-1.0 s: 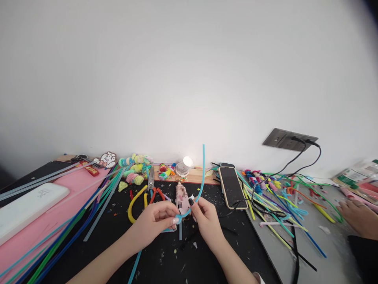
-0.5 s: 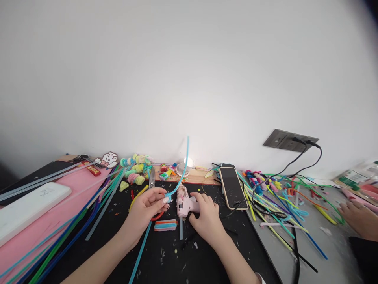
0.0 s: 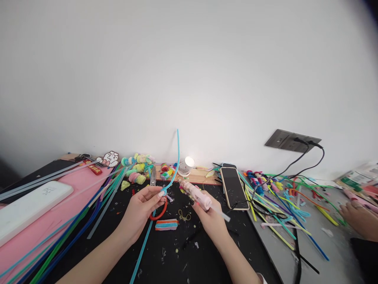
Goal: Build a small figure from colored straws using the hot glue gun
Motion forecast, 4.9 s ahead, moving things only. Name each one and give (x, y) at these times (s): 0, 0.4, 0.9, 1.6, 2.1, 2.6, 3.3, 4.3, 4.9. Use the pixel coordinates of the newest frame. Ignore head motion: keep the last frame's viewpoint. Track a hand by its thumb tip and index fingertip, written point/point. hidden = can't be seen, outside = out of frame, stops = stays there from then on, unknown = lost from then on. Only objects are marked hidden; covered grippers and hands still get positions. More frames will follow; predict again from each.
light blue pipe cleaner with coiled end: (177, 168) (179, 168) (180, 167) (177, 166) (182, 167) (181, 167) (204, 194) (214, 227) (210, 234)
pink hot glue gun: (198, 196) (193, 199) (192, 199) (191, 201) (194, 198) (200, 193) (186, 199) stops
left hand: (165, 193)/(163, 190) (166, 194)/(163, 191) (166, 194)/(164, 192) (166, 193)/(163, 190) (167, 194)/(165, 193) (166, 194)/(164, 192) (175, 211)/(175, 212) (174, 202)/(171, 198) (176, 202)/(171, 197)
right hand: (194, 203)/(192, 199) (189, 207)/(188, 209) (189, 207)/(186, 206) (188, 209)/(183, 200) (191, 206)/(187, 207) (197, 200)/(194, 195) (197, 200)/(195, 200) (188, 211)/(192, 222) (183, 216)/(185, 226)

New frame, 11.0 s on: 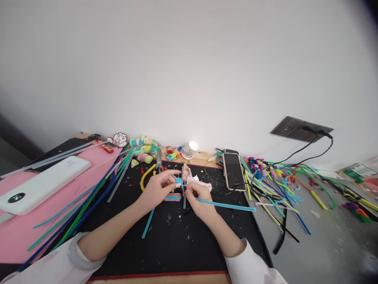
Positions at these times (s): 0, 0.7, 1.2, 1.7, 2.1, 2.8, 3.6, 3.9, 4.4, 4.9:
light blue pipe cleaner with coiled end: (211, 203) (212, 203) (212, 203) (212, 203) (211, 203) (211, 203) (216, 198) (221, 199) (231, 200) (231, 200)
left hand: (178, 184)/(181, 176) (178, 185)/(181, 179) (178, 185)/(181, 176) (178, 184)/(181, 174) (178, 184)/(181, 176) (179, 184)/(180, 180) (180, 187)/(180, 178) (177, 180)/(177, 177) (173, 175)/(165, 185) (175, 181)/(172, 187)
right hand: (187, 190)/(190, 199) (186, 190)/(190, 198) (187, 190)/(188, 199) (187, 190)/(189, 199) (186, 190)/(189, 198) (186, 190)/(188, 199) (189, 186)/(191, 194) (194, 181)/(195, 191) (202, 179)/(203, 188) (201, 179)/(204, 188)

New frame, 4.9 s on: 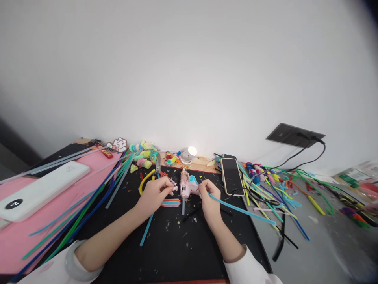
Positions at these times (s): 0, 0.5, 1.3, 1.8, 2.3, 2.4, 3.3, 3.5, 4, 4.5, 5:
light blue pipe cleaner with coiled end: (229, 205) (229, 205) (218, 208) (216, 202) (211, 196) (207, 194) (210, 188) (209, 190) stops
flat striped pipe cleaner piece: (170, 203) (173, 202) (178, 193) (177, 195) (177, 194) (177, 193) (177, 192) (176, 192) (176, 193) (176, 191) (176, 190)
left hand: (174, 186)/(171, 192) (179, 205)/(175, 201) (182, 201)/(179, 193) (182, 201)/(181, 195) (180, 189)/(182, 192) (180, 190)/(182, 193) (175, 181)/(181, 189) (176, 181)/(182, 190) (179, 183)/(182, 194) (182, 192)/(184, 193) (176, 180)/(181, 187)
right hand: (200, 184)/(202, 193) (201, 184)/(202, 193) (189, 187)/(191, 192) (187, 191)/(190, 191) (189, 193)/(189, 190) (189, 194)/(189, 190) (195, 187)/(196, 184) (194, 189)/(194, 187) (190, 194)/(191, 192) (191, 191)/(190, 190) (194, 189)/(195, 192)

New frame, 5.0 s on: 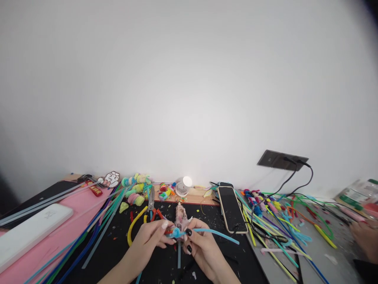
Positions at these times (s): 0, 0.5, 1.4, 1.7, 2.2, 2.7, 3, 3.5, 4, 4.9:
light blue pipe cleaner with coiled end: (204, 230) (212, 226) (188, 198) (183, 191) (176, 188) (173, 187) (174, 187) (173, 185) (169, 184) (205, 222)
pink hot glue gun: (182, 218) (182, 218) (183, 227) (184, 227) (194, 213) (193, 216) (191, 217) (192, 217) (191, 217) (183, 221)
flat striped pipe cleaner piece: (170, 232) (168, 242) stops
left hand: (170, 220)/(176, 228) (170, 236)/(176, 223) (172, 222)/(168, 222) (168, 216)/(164, 216) (166, 215)/(163, 214) (166, 215)/(162, 215) (166, 216)/(162, 216) (164, 215)/(161, 214) (163, 213)/(159, 213) (173, 238)/(173, 241)
right hand: (189, 231)/(190, 233) (191, 222)/(193, 230) (190, 229)/(190, 220) (194, 240)/(188, 222) (189, 223)/(190, 224) (189, 222)/(189, 233) (189, 223)/(191, 236) (189, 222)/(191, 233) (188, 226)/(189, 229) (188, 223)/(190, 234)

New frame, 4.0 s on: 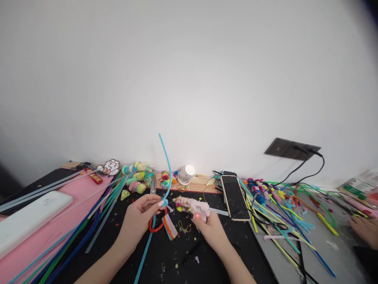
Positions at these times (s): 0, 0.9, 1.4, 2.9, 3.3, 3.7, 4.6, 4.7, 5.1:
light blue pipe cleaner with coiled end: (170, 173) (208, 212) (208, 212) (202, 239) (201, 238) (201, 236) stops
pink hot glue gun: (194, 207) (186, 211) stops
left hand: (165, 202)/(161, 201) (176, 226)/(175, 229) (176, 228)/(171, 226) (172, 212)/(163, 214) (174, 212)/(164, 213) (177, 218)/(166, 216) (181, 222)/(170, 221) (181, 221)/(170, 219) (181, 220)/(173, 215)
right hand: (191, 214)/(191, 217) (191, 213)/(192, 223) (189, 214)/(191, 224) (180, 230)/(179, 237) (180, 230)/(175, 235) (177, 233)/(178, 238) (176, 233)/(178, 237) (177, 232)/(179, 237) (177, 229)/(179, 233)

